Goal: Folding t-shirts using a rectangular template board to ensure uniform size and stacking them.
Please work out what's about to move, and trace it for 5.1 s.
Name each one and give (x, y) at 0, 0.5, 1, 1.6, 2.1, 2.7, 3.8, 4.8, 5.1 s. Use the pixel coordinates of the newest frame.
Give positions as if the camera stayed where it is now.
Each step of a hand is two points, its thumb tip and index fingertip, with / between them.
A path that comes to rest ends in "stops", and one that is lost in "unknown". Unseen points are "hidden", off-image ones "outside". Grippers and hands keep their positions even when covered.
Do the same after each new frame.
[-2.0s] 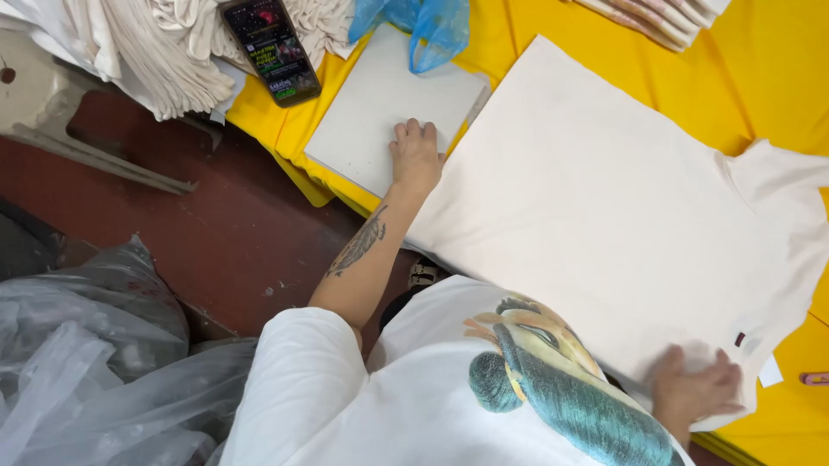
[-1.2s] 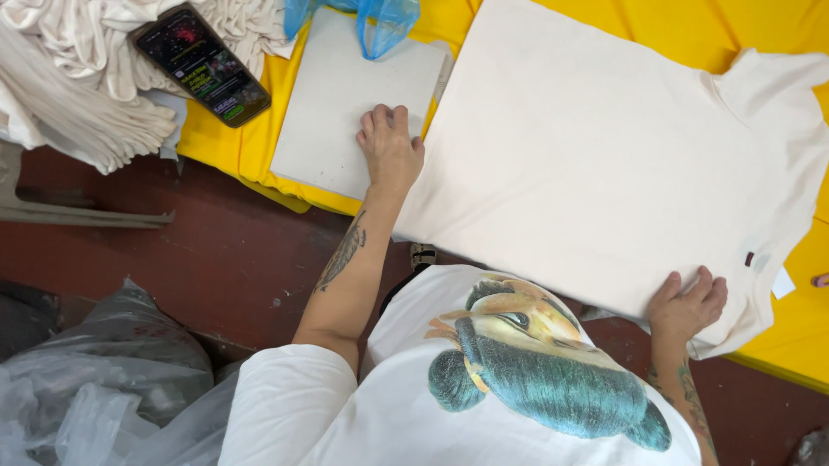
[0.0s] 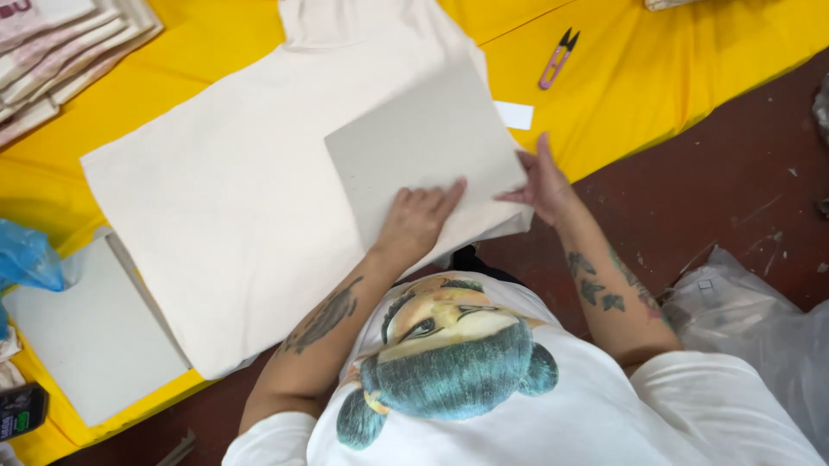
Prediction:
cream FUBU t-shirt: (304, 188) (317, 151) (335, 148) (320, 159) (320, 159) (320, 159) (320, 159) (320, 159) (322, 166)
grey rectangular template board: (425, 158) (436, 150) (439, 138) (441, 139) (441, 144) (439, 142) stops
left hand: (443, 211)/(463, 186) (479, 96)/(480, 48) (461, 66)/(464, 57) (459, 72)/(465, 53) (457, 74)/(460, 38) (455, 70)/(457, 40) (454, 66)/(452, 44) (413, 29)/outside (340, 31)/(301, 12)
right hand: (543, 132)/(496, 151) (504, 161)/(497, 156) (550, 174)/(556, 167) (447, 172)/(456, 147) (451, 155)/(459, 131) (452, 147)/(447, 118) (434, 146)/(438, 113) (432, 145)/(436, 108) (438, 137)/(442, 101)

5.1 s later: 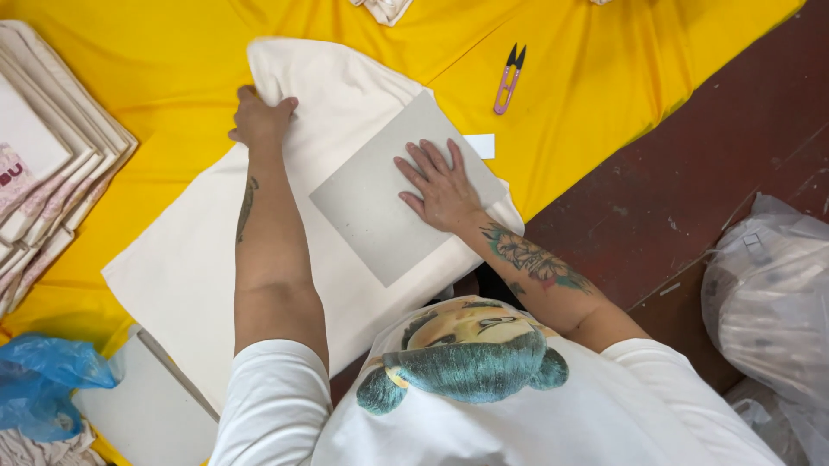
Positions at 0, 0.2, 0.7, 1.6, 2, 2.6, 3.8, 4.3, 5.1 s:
cream FUBU t-shirt: (304, 233) (303, 237) (334, 281) (338, 274) (342, 272) (334, 269) stops
left hand: (293, 101)/(254, 93) (285, 112)/(280, 111) (424, 247)/(434, 237) (214, 431)/(208, 414) (192, 334)/(184, 342) (164, 294)/(143, 286) (450, 193)/(449, 185) (449, 192)/(449, 185) (430, 245)/(429, 239)
right hand: (399, 192)/(395, 157) (398, 191)/(395, 156) (413, 192)/(408, 149) (412, 179)/(423, 178) (429, 165)/(433, 153) (454, 166)/(463, 179) (468, 181)/(463, 156) (464, 185)/(460, 169) (431, 179)/(439, 170)

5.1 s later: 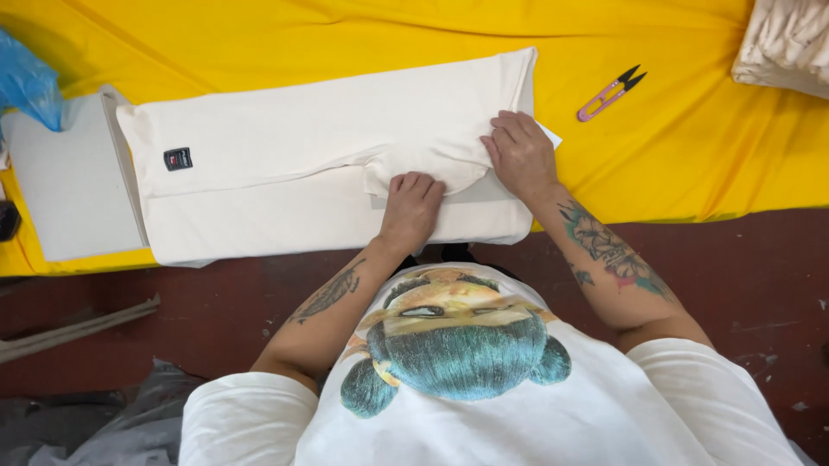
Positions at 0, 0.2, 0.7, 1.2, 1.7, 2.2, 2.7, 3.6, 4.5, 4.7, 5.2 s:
cream FUBU t-shirt: (337, 162) (336, 161) (329, 163) (335, 162) (331, 147) (334, 151) (344, 152) (335, 159) (316, 145) (319, 144) (326, 149)
left hand: (439, 196)/(442, 190) (439, 223)/(443, 219) (366, 126)/(354, 94) (424, 244)/(410, 232) (386, 137)/(427, 131) (473, 150)/(481, 132) (490, 157)/(502, 129) (354, 198)/(363, 176) (155, 197)/(140, 200) (153, 209)/(150, 206) (177, 139)/(175, 138)
right hand: (481, 137)/(493, 134) (475, 146)/(493, 121) (483, 159)/(486, 161) (489, 160)/(480, 149) (494, 165)/(491, 163) (502, 147)/(516, 148) (523, 203)/(536, 197) (471, 136)/(473, 104) (462, 113)/(476, 110) (462, 112)/(480, 117) (474, 114)/(491, 111)

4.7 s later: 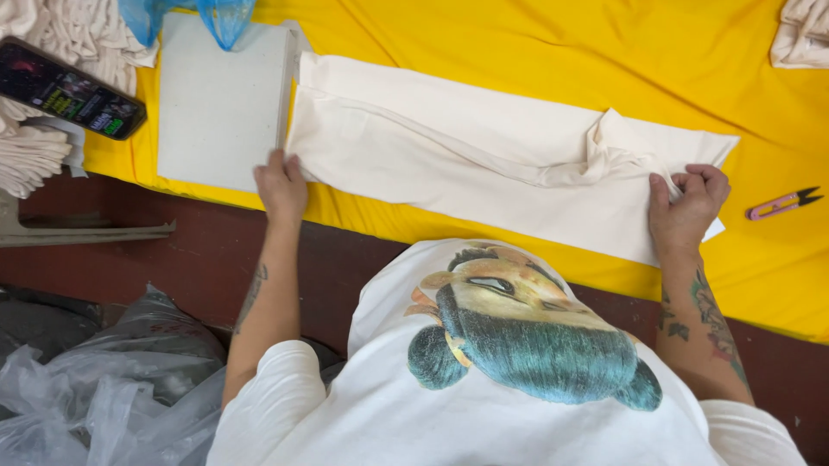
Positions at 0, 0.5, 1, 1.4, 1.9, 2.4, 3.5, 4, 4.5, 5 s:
cream FUBU t-shirt: (499, 153) (498, 158) (507, 156) (509, 163) (512, 155) (503, 159) (501, 149) (674, 201) (706, 201) (682, 188)
left hand: (291, 157)/(284, 153) (346, 97)/(345, 96) (637, 139)/(631, 136) (630, 173)/(630, 160) (664, 159)/(660, 157) (655, 167)/(656, 159) (358, 75)/(368, 40) outside (708, 210)/(721, 197) (580, 230)/(579, 219)
right hand: (658, 172)/(675, 183) (658, 175)/(678, 179) (654, 180)/(673, 170) (676, 172)/(674, 168) (667, 176)/(691, 153) (592, 210)/(606, 195) (506, 241)/(531, 198) (529, 264)/(524, 242) (519, 248)/(525, 230) (770, 256)/(802, 267)

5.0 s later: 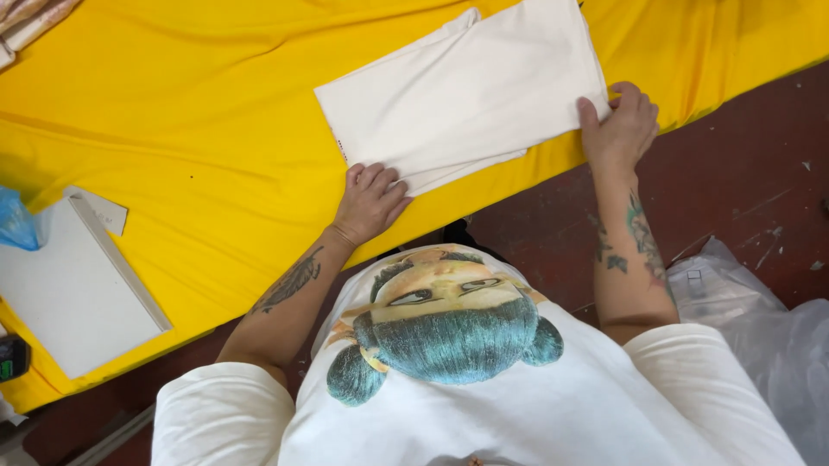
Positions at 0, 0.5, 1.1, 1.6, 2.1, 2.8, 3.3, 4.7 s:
cream FUBU t-shirt: (464, 101) (454, 102) (466, 98) (467, 103) (463, 70) (349, 144) (348, 134) (354, 130)
left hand: (411, 196)/(401, 188) (415, 195)/(410, 186) (404, 139)/(397, 106) (355, 163)/(314, 142) (392, 88)/(383, 61) (225, 208)/(239, 183) (262, 205)/(257, 199) (326, 95)/(284, 85)
right hand: (584, 100)/(614, 91) (599, 59)/(604, 69) outside/(594, 9) (437, 129)/(465, 78) (526, 84)/(525, 89) (477, 84)/(492, 91) (467, 84)/(482, 89) (458, 75)/(463, 78)

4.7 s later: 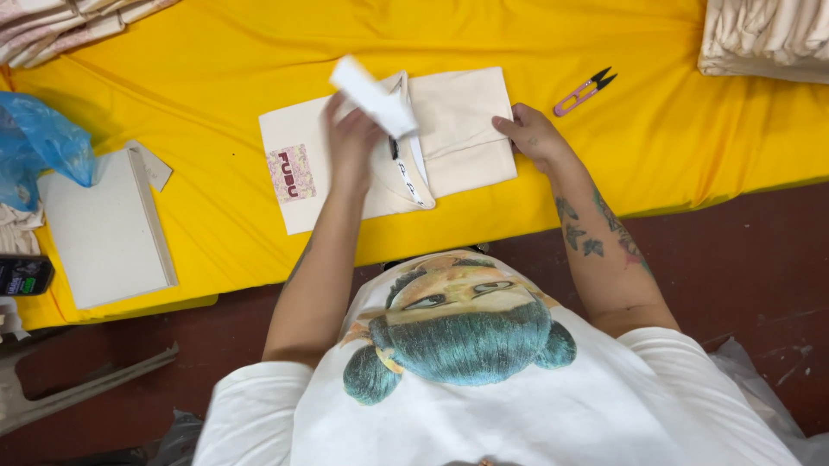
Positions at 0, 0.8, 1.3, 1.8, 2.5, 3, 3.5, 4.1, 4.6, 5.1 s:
cream FUBU t-shirt: (389, 146) (346, 156) (336, 157) (335, 154) (338, 151) (338, 150) (332, 152) (335, 152) (341, 158) (351, 153)
left hand: (370, 111)/(338, 96) (367, 126)/(380, 124) (374, 133)/(376, 126) (392, 198)/(408, 191) (395, 201)/(410, 194) (392, 202)/(399, 203) (400, 113)/(377, 88) (397, 85)/(397, 89) (410, 90)/(402, 96) (285, 128)/(271, 110)
right hand: (493, 118)/(498, 122) (401, 139)/(384, 119) (393, 136)/(397, 141) (376, 140)/(372, 139) (426, 188)/(423, 181) (407, 190)/(400, 186) (387, 188)/(364, 149) (353, 138)/(343, 123) (377, 149)/(372, 135) (429, 196)/(435, 179)

